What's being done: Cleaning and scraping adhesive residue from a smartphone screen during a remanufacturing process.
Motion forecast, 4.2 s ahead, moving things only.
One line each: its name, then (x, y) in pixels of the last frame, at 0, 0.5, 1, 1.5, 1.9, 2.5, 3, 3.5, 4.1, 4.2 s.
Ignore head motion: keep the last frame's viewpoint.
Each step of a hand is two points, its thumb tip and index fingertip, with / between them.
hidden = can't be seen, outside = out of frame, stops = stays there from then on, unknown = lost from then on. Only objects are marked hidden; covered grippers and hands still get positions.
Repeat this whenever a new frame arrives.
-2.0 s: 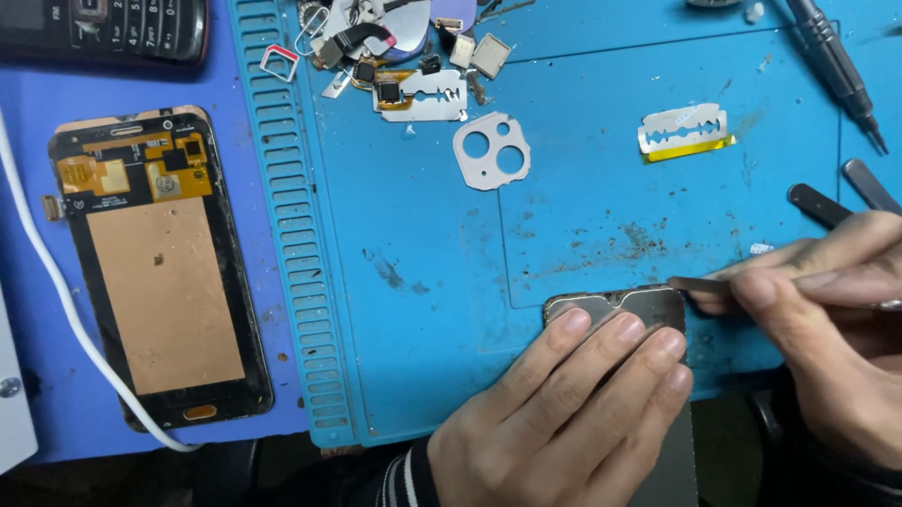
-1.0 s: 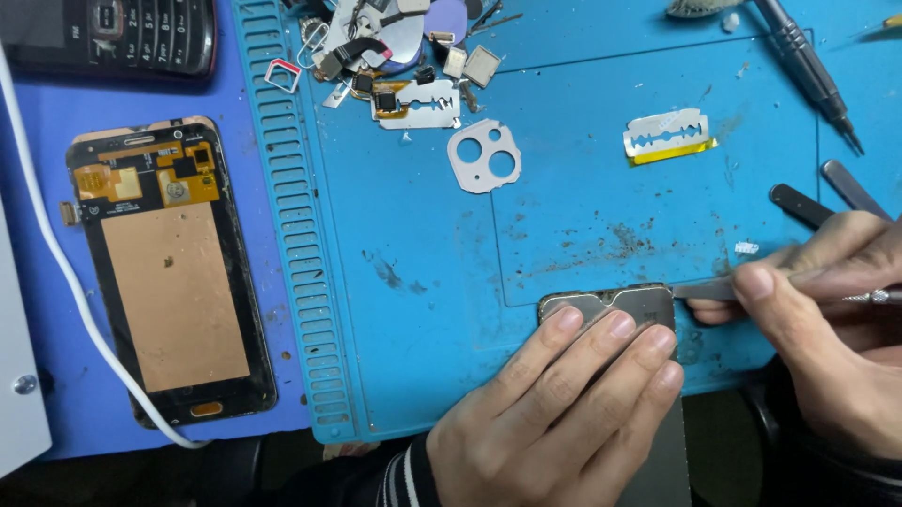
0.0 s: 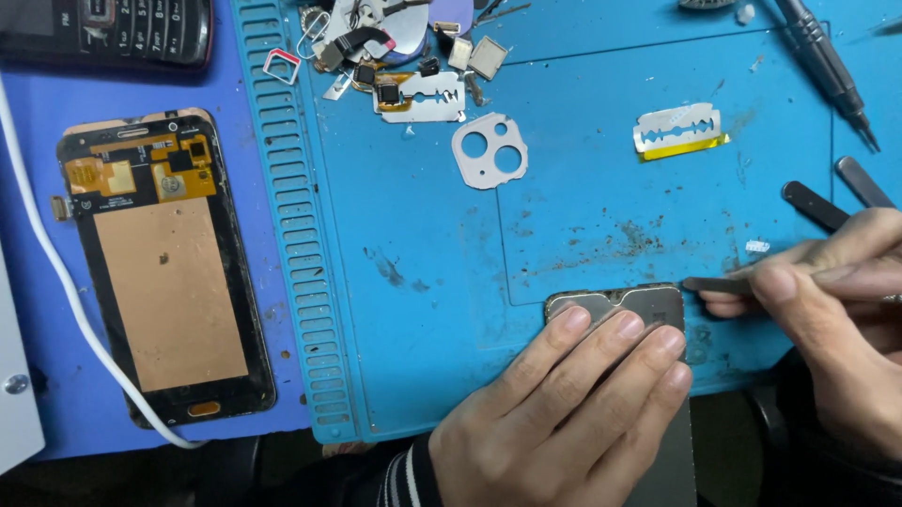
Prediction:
metal scalpel scraper: (810, 290) (802, 287) (793, 290) (789, 290) (802, 302) (819, 282) (810, 283) (806, 277) (790, 271) (803, 270)
right hand: (768, 267)/(761, 287) (747, 275)/(745, 288) (737, 278)/(726, 292) (736, 279)/(714, 290) (747, 285)/(743, 308) (790, 273)/(807, 251) (773, 284)/(772, 265) (777, 281)/(737, 266) (755, 269)/(758, 257) (766, 269)/(749, 264)

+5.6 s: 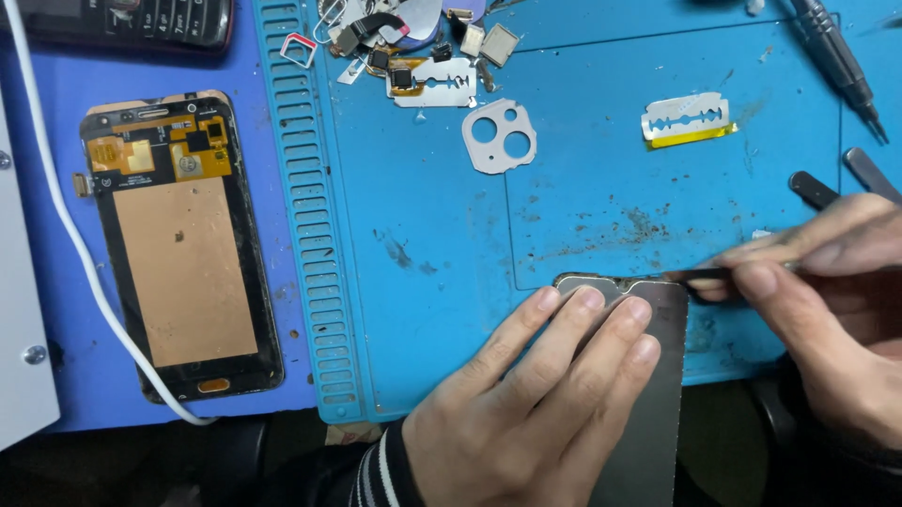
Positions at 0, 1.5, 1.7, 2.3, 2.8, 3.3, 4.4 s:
metal scalpel scraper: (795, 265) (775, 263) (780, 268) (816, 274) outside (888, 248) (769, 280)
gray notched smartphone screen panel: (616, 394) (579, 396) (575, 406) (580, 330) (582, 330) (585, 347) (570, 422)
left hand: (622, 385)/(652, 342) (626, 403)/(642, 398) (592, 390)/(610, 380) (579, 319)/(620, 313) (599, 345)/(639, 348) (604, 368)/(642, 364) (590, 396)/(586, 412)
right hand: (753, 273)/(749, 262) (713, 264)/(702, 268) (711, 271)/(705, 278) (701, 285)/(753, 288) (722, 284)/(781, 287) (697, 289)/(745, 279) (692, 288)/(754, 243)

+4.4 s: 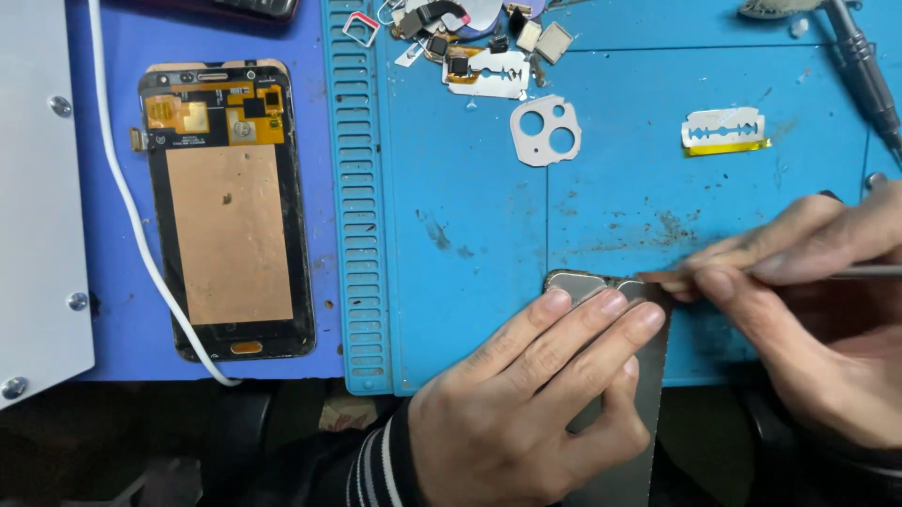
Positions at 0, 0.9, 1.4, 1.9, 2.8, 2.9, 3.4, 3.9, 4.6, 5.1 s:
metal scalpel scraper: (795, 273) (775, 264) (773, 272) (771, 272) (782, 283) (749, 283) (751, 283) (778, 287) (809, 280) (808, 292)
gray notched smartphone screen panel: (599, 393) (598, 379) (598, 380) (597, 381) (597, 385) (592, 383) (595, 383) (600, 385) (623, 392) (611, 393)
left hand: (619, 370)/(616, 383) (617, 358)/(606, 384) (616, 363)/(611, 383) (619, 364)/(610, 385) (617, 363)/(613, 384) (616, 367)/(608, 386) (615, 365)/(612, 387) (620, 367)/(614, 384) (638, 377)/(644, 398) (629, 381)/(634, 380)
right hand: (718, 279)/(784, 238) (735, 263)/(706, 271) (739, 274)/(763, 252) (732, 271)/(721, 274) (734, 279)/(735, 278) (702, 290)/(753, 267) (711, 292)/(763, 270) (739, 285)/(764, 270) (802, 275)/(785, 284) (771, 280)/(726, 281)

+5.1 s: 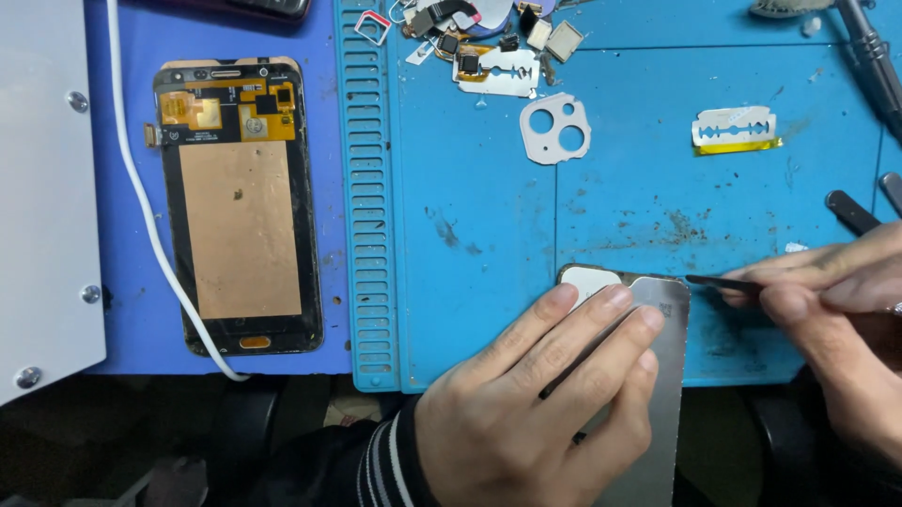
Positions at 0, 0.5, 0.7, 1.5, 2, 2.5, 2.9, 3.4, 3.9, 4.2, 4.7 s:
metal scalpel scraper: (815, 296) (800, 266) (800, 265) (791, 271) (797, 276) (798, 279) (768, 279) (776, 280) (796, 277) (769, 271) (780, 259)
gray notched smartphone screen panel: (617, 390) (603, 388) (603, 384) (602, 383) (604, 384) (602, 383) (601, 385) (602, 387) (604, 387) (598, 388) (591, 385)
left hand: (635, 379)/(640, 378) (619, 370)/(622, 374) (619, 372)/(619, 377) (615, 365)/(619, 376) (614, 364)/(620, 377) (615, 366)/(620, 375) (618, 370)/(623, 375) (618, 372)/(621, 376) (618, 370)/(622, 377) (612, 367)/(616, 379) (610, 368)/(605, 383)
right hand: (778, 283)/(733, 284) (771, 261)/(785, 267) (771, 267)/(733, 262) (748, 268)/(707, 275) (767, 279)/(734, 271) (770, 288)/(736, 275) (726, 281)/(755, 269) (722, 273)/(720, 291) (749, 271)/(727, 289) (706, 268)/(701, 265) (749, 262)/(722, 253)

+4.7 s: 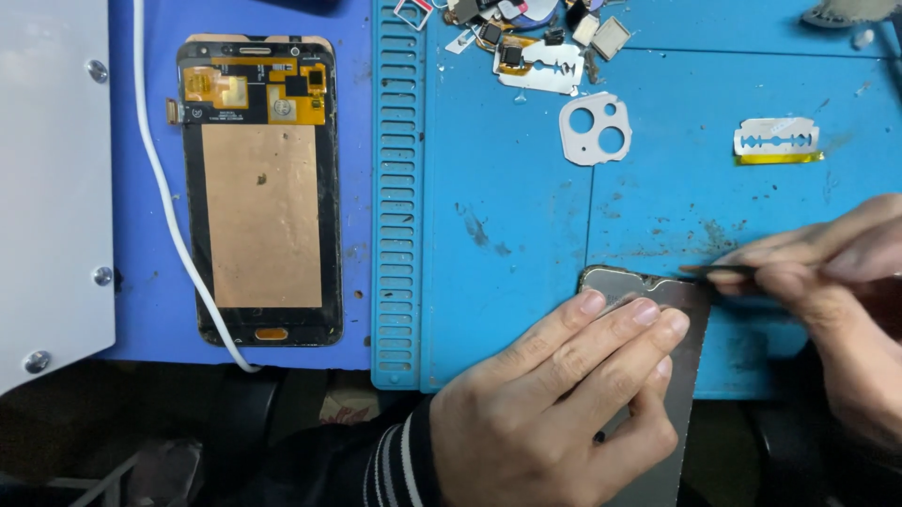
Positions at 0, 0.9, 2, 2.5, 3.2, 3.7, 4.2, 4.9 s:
metal scalpel scraper: (812, 269) (841, 261) outside outside outside outside (885, 274) (860, 264)
gray notched smartphone screen panel: (629, 392) (628, 402) hidden hidden (679, 331) (666, 450) (640, 421) (625, 412)
right hand: (779, 271)/(750, 260) (801, 263)/(835, 235) (773, 205)/(826, 190) (763, 247)/(812, 230) (797, 265)/(872, 266) (794, 281)/(900, 262) (791, 267)/(803, 314) (792, 257)/(780, 263)

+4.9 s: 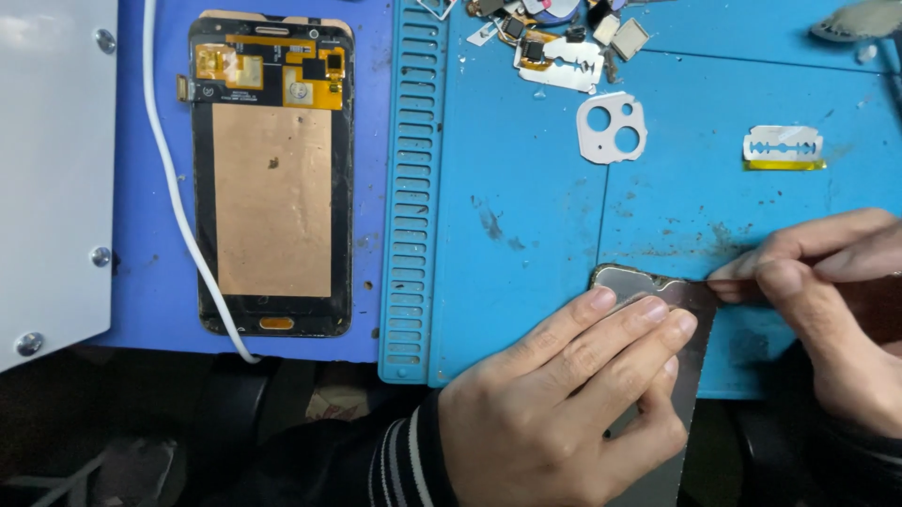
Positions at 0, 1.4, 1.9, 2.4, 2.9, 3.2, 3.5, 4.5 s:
metal scalpel scraper: (834, 268) (834, 267) (803, 273) (813, 271) (793, 270) stops
right hand: (775, 261)/(764, 267) (804, 269)/(788, 257) (769, 288)/(742, 273) (793, 268)/(773, 255) (753, 273)/(739, 280) (761, 277)/(743, 274) (763, 271)/(741, 269) (759, 269)/(757, 268)

